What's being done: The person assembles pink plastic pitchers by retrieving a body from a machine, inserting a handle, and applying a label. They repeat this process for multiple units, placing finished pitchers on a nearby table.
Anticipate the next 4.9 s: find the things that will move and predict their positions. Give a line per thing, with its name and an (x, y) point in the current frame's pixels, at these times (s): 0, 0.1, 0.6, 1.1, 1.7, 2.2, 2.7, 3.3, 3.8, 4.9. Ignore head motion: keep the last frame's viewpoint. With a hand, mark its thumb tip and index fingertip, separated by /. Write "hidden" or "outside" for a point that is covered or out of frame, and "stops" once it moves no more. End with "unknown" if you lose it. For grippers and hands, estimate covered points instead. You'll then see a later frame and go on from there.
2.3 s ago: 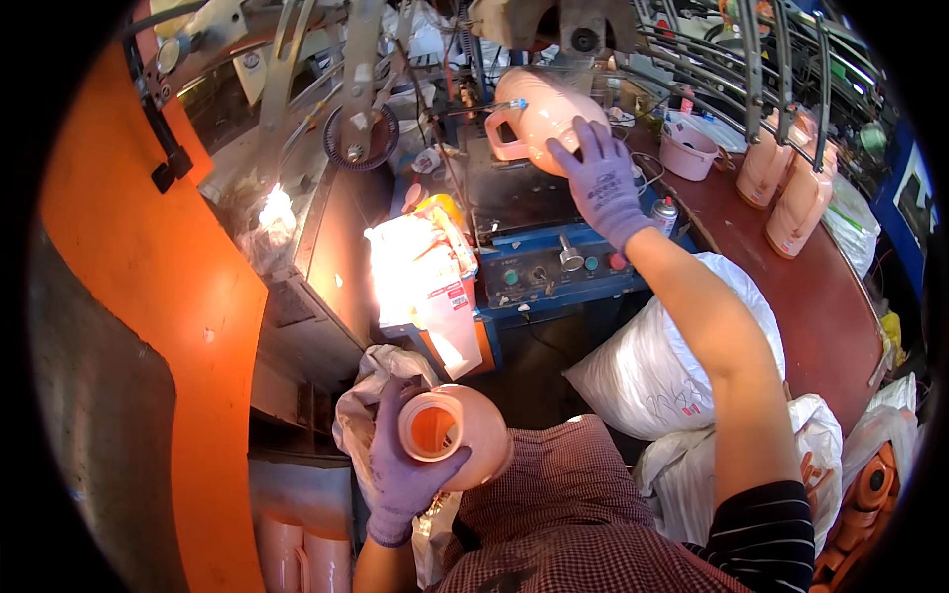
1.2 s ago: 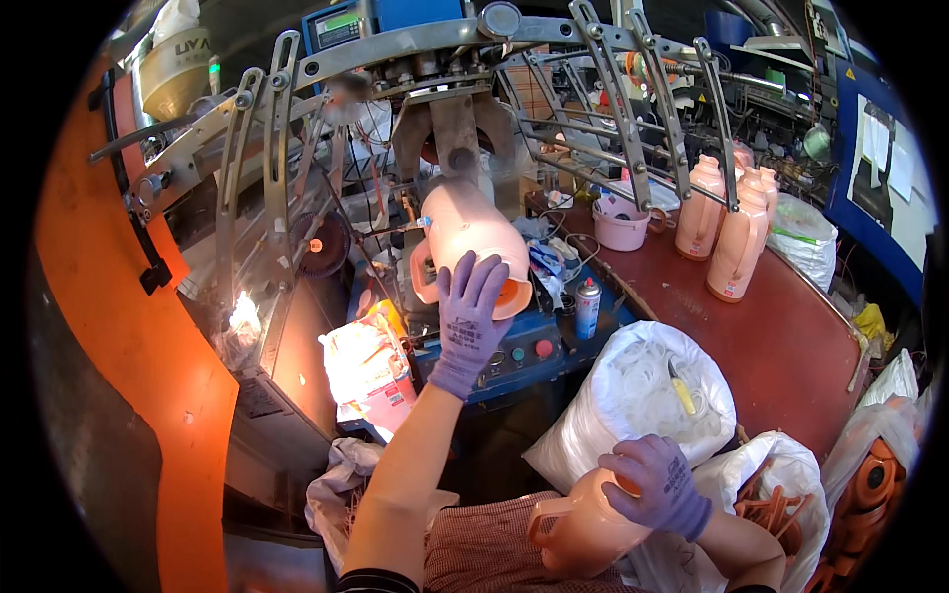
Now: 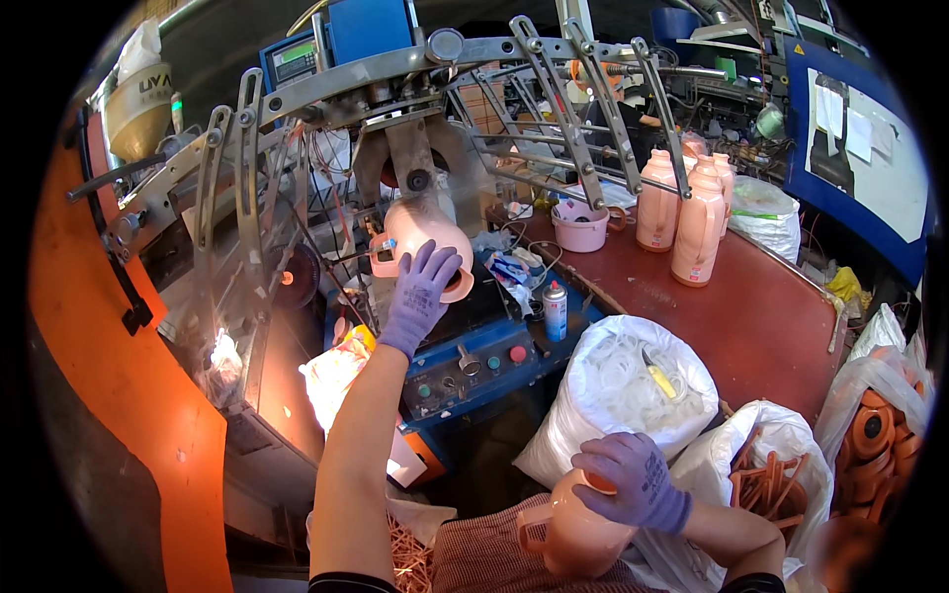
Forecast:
pink plastic pitcher: (586, 526) (586, 526) (576, 519) (612, 535) (540, 518) (446, 500) (439, 520) (470, 523) (483, 532) (485, 534)
round orange base cap: hidden hidden hidden hidden hidden (578, 582) (579, 548) (540, 465) (589, 523) hidden
left hand: (444, 294)/(459, 260) (445, 293)/(459, 261) (446, 291)/(457, 262) (541, 484)/(564, 416) (467, 498)/(470, 446) (341, 515)/(343, 504) (360, 564)/(377, 550) (386, 566)/(385, 552) (362, 560)/(310, 491) (447, 546)/(420, 485)
right hand: (579, 491)/(580, 464) (578, 491)/(580, 465) (577, 482)/(577, 455) (588, 487)/(598, 436) (837, 507)/(842, 508) (558, 562)/(544, 554) (596, 521)/(595, 522) (554, 507)/(549, 463) (583, 469)/(582, 465) (747, 400)/(752, 374)

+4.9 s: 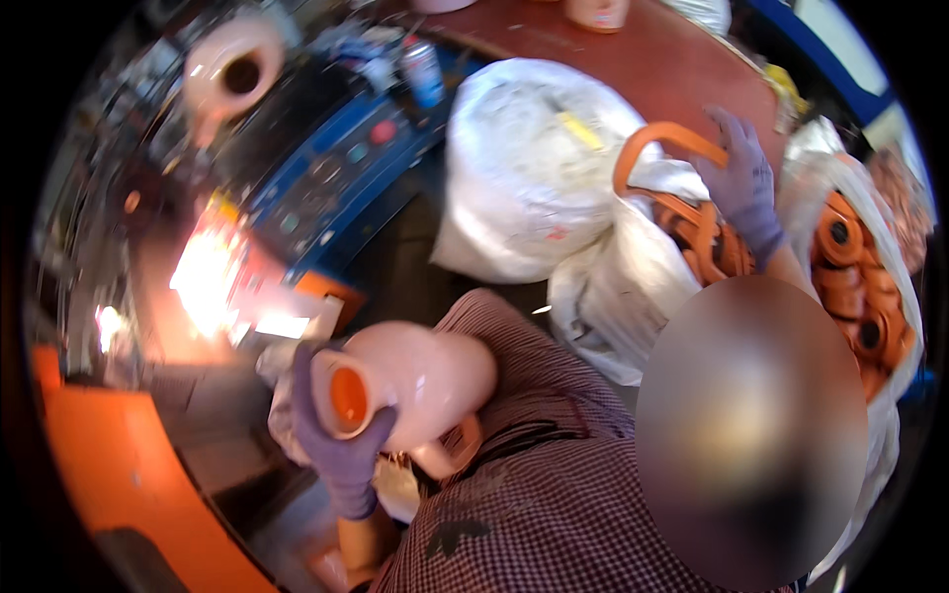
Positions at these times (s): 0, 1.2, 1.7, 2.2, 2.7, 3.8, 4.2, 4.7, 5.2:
pink plastic pitcher: (408, 382) (348, 416) (431, 397) (416, 414) (367, 360) (617, 20) (628, 4) (616, 1) (616, 1)
pink plastic pitcher: (381, 571) (381, 571) (381, 571) (381, 571) (381, 571) (381, 571) (381, 571) (382, 559) (281, 510)
orange U-shaped handle: (661, 136) (327, 236) (346, 236) (334, 272) (267, 255) hidden hidden hidden hidden
left hand: (373, 417)/(306, 354) (411, 454)/(327, 406) (332, 383)/(298, 345) (355, 384)/(374, 354) (267, 371)/(291, 341) (392, 538)/(392, 542) (397, 549)/(389, 565) (386, 571)/(370, 578) (335, 541)/(311, 531)
right hand: (705, 154)/(708, 122) (410, 312)/(382, 318) (458, 283)/(448, 302) (461, 297)/(435, 315) (476, 313)/(467, 293) (650, 34)/(648, 25) (623, 24)/(627, 28) (444, 82)/(438, 73) (256, 261)/(251, 255)

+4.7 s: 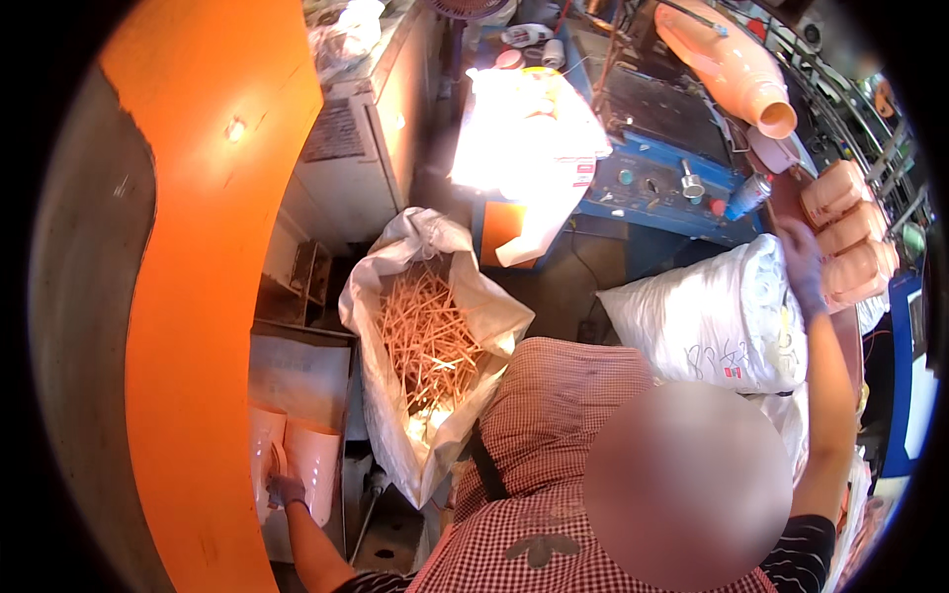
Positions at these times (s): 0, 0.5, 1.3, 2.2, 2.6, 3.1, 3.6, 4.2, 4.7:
pink plastic pitcher: (310, 467) (393, 380) (592, 354) (604, 353) (590, 351) (604, 361) (693, 371) (779, 439) (593, 316)
small red and white label: hidden hidden (598, 326) (595, 331) (589, 332) (605, 400) hidden hidden hidden
thin pink plastic sprue: hidden hidden (446, 461) (455, 464) (449, 454) (457, 387) (479, 220) (593, 450) hidden
left hand: (292, 475)/(269, 465) (364, 445)/(349, 414) (552, 397)/(550, 359) (554, 403)/(554, 365) (549, 402)/(548, 362) (401, 378)/(435, 363) (544, 322)/(526, 216) (612, 516)/(678, 385) (482, 323)/(374, 203)
right hand: (782, 235)/(782, 225) (573, 162)/(573, 153) (610, 326)/(609, 318) (601, 329)/(603, 315) (591, 335)/(580, 323) (618, 395)/(615, 400) (686, 409)/(691, 365) (613, 477)/(602, 458) (735, 311)/(739, 307)

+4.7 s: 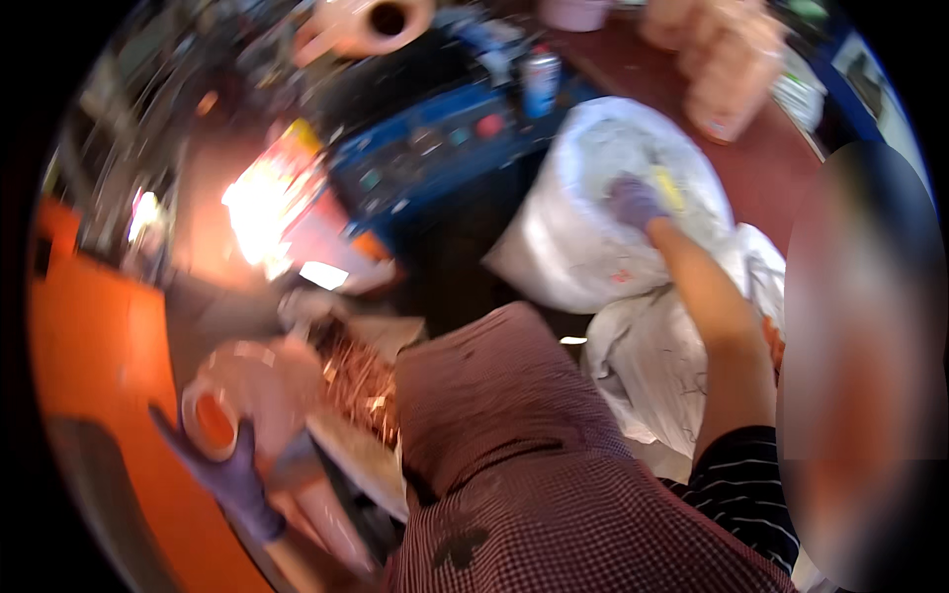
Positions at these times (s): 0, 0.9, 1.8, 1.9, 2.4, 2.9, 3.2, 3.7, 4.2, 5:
pink plastic pitcher: (371, 21) (371, 21) (371, 21) (371, 21) (371, 21) (371, 21) hidden hidden hidden outside
pink plastic pitcher: (255, 393) (338, 377) (333, 383) (341, 383) (347, 373) (337, 375) (343, 379) (348, 377) (360, 373) (337, 384)
translucent white sealing ring: hidden (437, 311) (401, 377) (421, 375) (424, 365) (386, 375) (423, 370) (432, 367) (413, 371) hidden
left hand: (237, 417)/(153, 402) (435, 371)/(369, 325) (452, 387)/(371, 325) (460, 391)/(385, 330) (466, 386)/(383, 319) (445, 383)/(373, 332) (455, 385)/(392, 338) (457, 383)/(392, 332) (454, 385)/(380, 327) (374, 397)/(307, 346)
right hand: (608, 201)/(614, 193) (450, 296)/(410, 290) (428, 404)/(410, 398) (437, 404)/(415, 397) (439, 388)/(414, 379) (429, 397)/(395, 385) (442, 395)/(417, 385) (445, 386)/(422, 379) (435, 389)/(414, 388) (385, 53)/(357, 33)

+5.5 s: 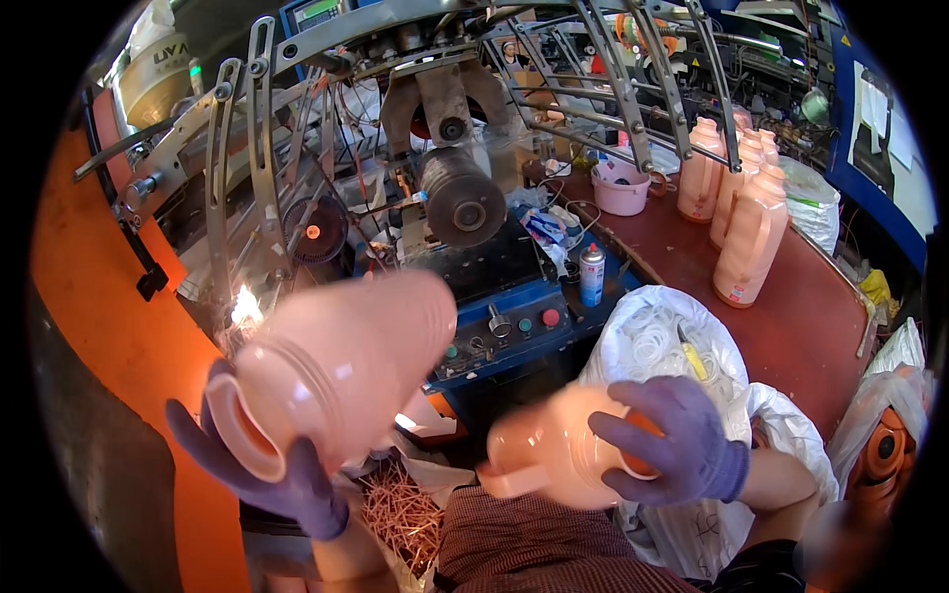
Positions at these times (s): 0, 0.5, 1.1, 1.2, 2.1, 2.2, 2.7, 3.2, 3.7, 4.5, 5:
pink plastic pitcher: (566, 448) (599, 503) (636, 503) (644, 497) (653, 493) (650, 497) (599, 524) (603, 524) (590, 521) (450, 486) (474, 505)
pink plastic pitcher: (344, 363) (471, 212) (467, 195) (466, 197) (463, 198) (465, 197) (461, 206) stops
small red and white label: hidden hidden hidden hidden hidden hidden hidden hidden hidden (525, 476) (559, 529)
round orange base cap: hidden hidden hidden hidden hidden hidden hidden hidden hidden (570, 539) (542, 458)
left hand: (293, 432)/(183, 394) (506, 269)/(487, 236) (476, 253)/(486, 218) (476, 252)/(484, 218) (457, 260)/(485, 226) (461, 255)/(488, 221) (464, 245)/(489, 215) (533, 472)/(556, 425) (492, 504)/(514, 449) (393, 544)/(387, 525) (405, 547)/(425, 533)
right hand: (614, 466)/(600, 424) (607, 468)/(607, 436) (598, 474)/(603, 438) (597, 465)/(602, 433) (601, 470)/(608, 438) (600, 471)/(605, 439) (582, 493)/(587, 458) (778, 413)/(792, 391) (847, 495)/(855, 496) (583, 542)/(578, 519) (553, 502)/(553, 452)

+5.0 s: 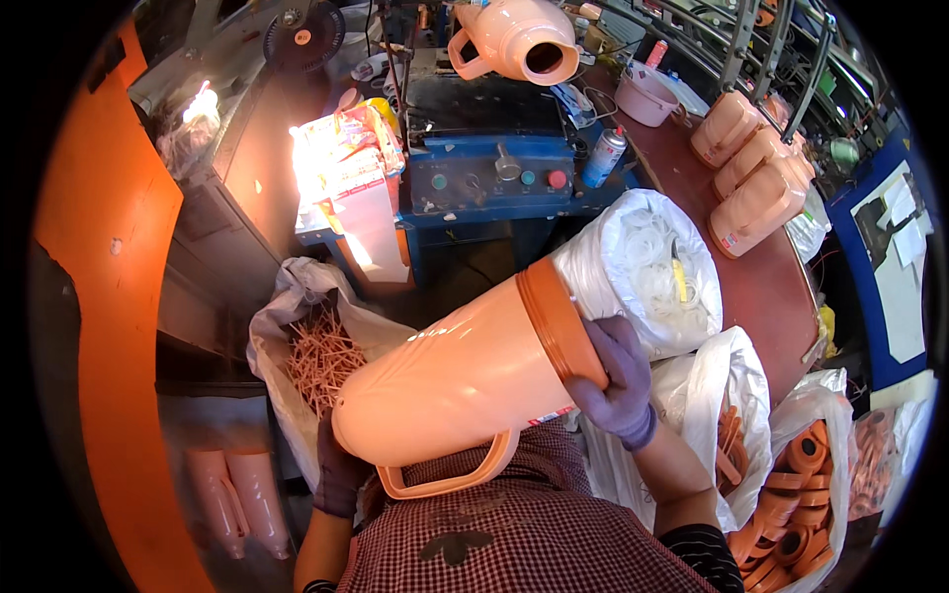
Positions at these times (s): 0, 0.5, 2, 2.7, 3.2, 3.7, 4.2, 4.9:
pink plastic pitcher: (460, 374) (479, 357) (460, 386) (462, 398) (495, 406) (520, 415) (482, 338) (795, 258)
small red and white label: (546, 418) hidden hidden hidden hidden hidden hidden (755, 309)
round orange base cap: (560, 326) (605, 321) hidden hidden hidden hidden hidden (740, 299)
orange U-shaped handle: hidden hidden (740, 409) (504, 210) (473, 251) (506, 253) (450, 196) hidden
left hand: (347, 419)/(369, 400) (344, 380)/(362, 363) (399, 372)/(356, 274) (441, 441)/(369, 333) (490, 447)/(468, 332) (464, 319)/(498, 337) (381, 274)/(407, 283) (399, 316)/(400, 313)
right hand: (560, 384)/(577, 321) (596, 407)/(611, 340) (743, 375)/(745, 369) (524, 267)/(526, 280) (515, 308)/(520, 309) (568, 316)/(569, 322) (555, 377)/(551, 358) (794, 274)/(795, 285)

